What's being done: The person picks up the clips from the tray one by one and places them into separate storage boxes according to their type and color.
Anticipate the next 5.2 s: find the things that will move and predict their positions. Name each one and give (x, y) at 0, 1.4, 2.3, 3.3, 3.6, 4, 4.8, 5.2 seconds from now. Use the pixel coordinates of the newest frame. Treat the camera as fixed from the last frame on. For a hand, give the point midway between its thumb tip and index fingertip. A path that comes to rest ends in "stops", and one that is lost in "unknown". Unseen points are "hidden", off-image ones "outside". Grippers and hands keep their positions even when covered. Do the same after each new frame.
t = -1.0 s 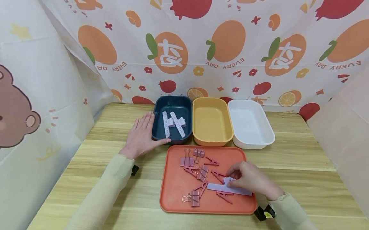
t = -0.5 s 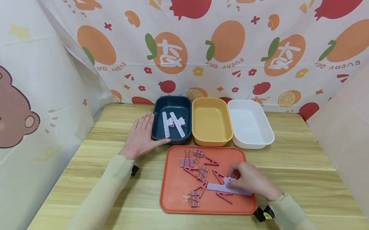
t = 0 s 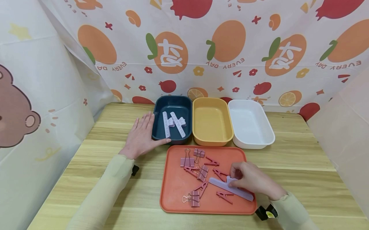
large lavender bag clip: (231, 188) (231, 180) (228, 173) (224, 164) (222, 162) (220, 160) (217, 154) (215, 153)
right hand: (221, 183) (221, 176) (221, 169) (218, 161) (216, 158) (214, 156) (211, 151) (210, 150)

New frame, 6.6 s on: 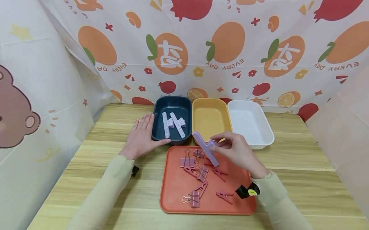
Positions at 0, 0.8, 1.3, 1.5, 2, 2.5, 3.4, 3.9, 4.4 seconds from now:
large lavender bag clip: (206, 148) (202, 146) (199, 144) (198, 142) (196, 138) (193, 133) (188, 124) (185, 119) (181, 114)
right hand: (202, 145) (198, 142) (195, 141) (194, 139) (192, 134) (189, 129) (185, 120) (181, 115) (177, 109)

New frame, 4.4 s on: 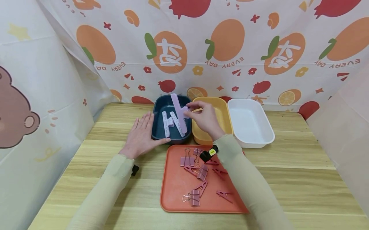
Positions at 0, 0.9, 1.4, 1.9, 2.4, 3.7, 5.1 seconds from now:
large lavender bag clip: (180, 113) (177, 119) (175, 126) stops
right hand: (176, 108) (172, 113) (171, 114) (172, 110) (172, 108) (178, 107) (193, 106)

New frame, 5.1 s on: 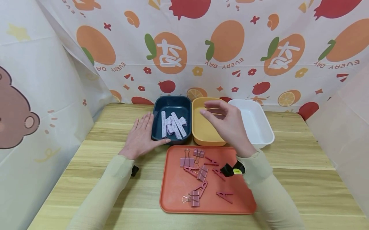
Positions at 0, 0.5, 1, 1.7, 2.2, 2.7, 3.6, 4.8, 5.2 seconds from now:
right hand: (193, 107) (200, 109) (205, 111) (212, 118) (212, 132) (211, 144) (211, 160) (211, 175) (212, 174)

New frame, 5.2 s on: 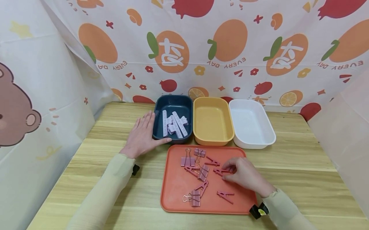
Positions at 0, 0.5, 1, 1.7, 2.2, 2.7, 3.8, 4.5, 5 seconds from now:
red clothespin: (220, 172) (220, 172) (219, 170) (219, 166) (219, 161) (218, 158) (217, 149) (217, 139) (218, 130)
right hand: (213, 174) (213, 173) (213, 172) (213, 168) (212, 164) (212, 160) (211, 152) (211, 142) (212, 133)

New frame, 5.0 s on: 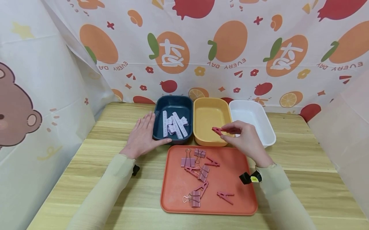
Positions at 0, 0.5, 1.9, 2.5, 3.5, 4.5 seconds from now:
red clothespin: (218, 131) (219, 127) (214, 138) stops
right hand: (212, 134) (213, 129) (210, 129) (213, 130) (211, 144) (202, 158)

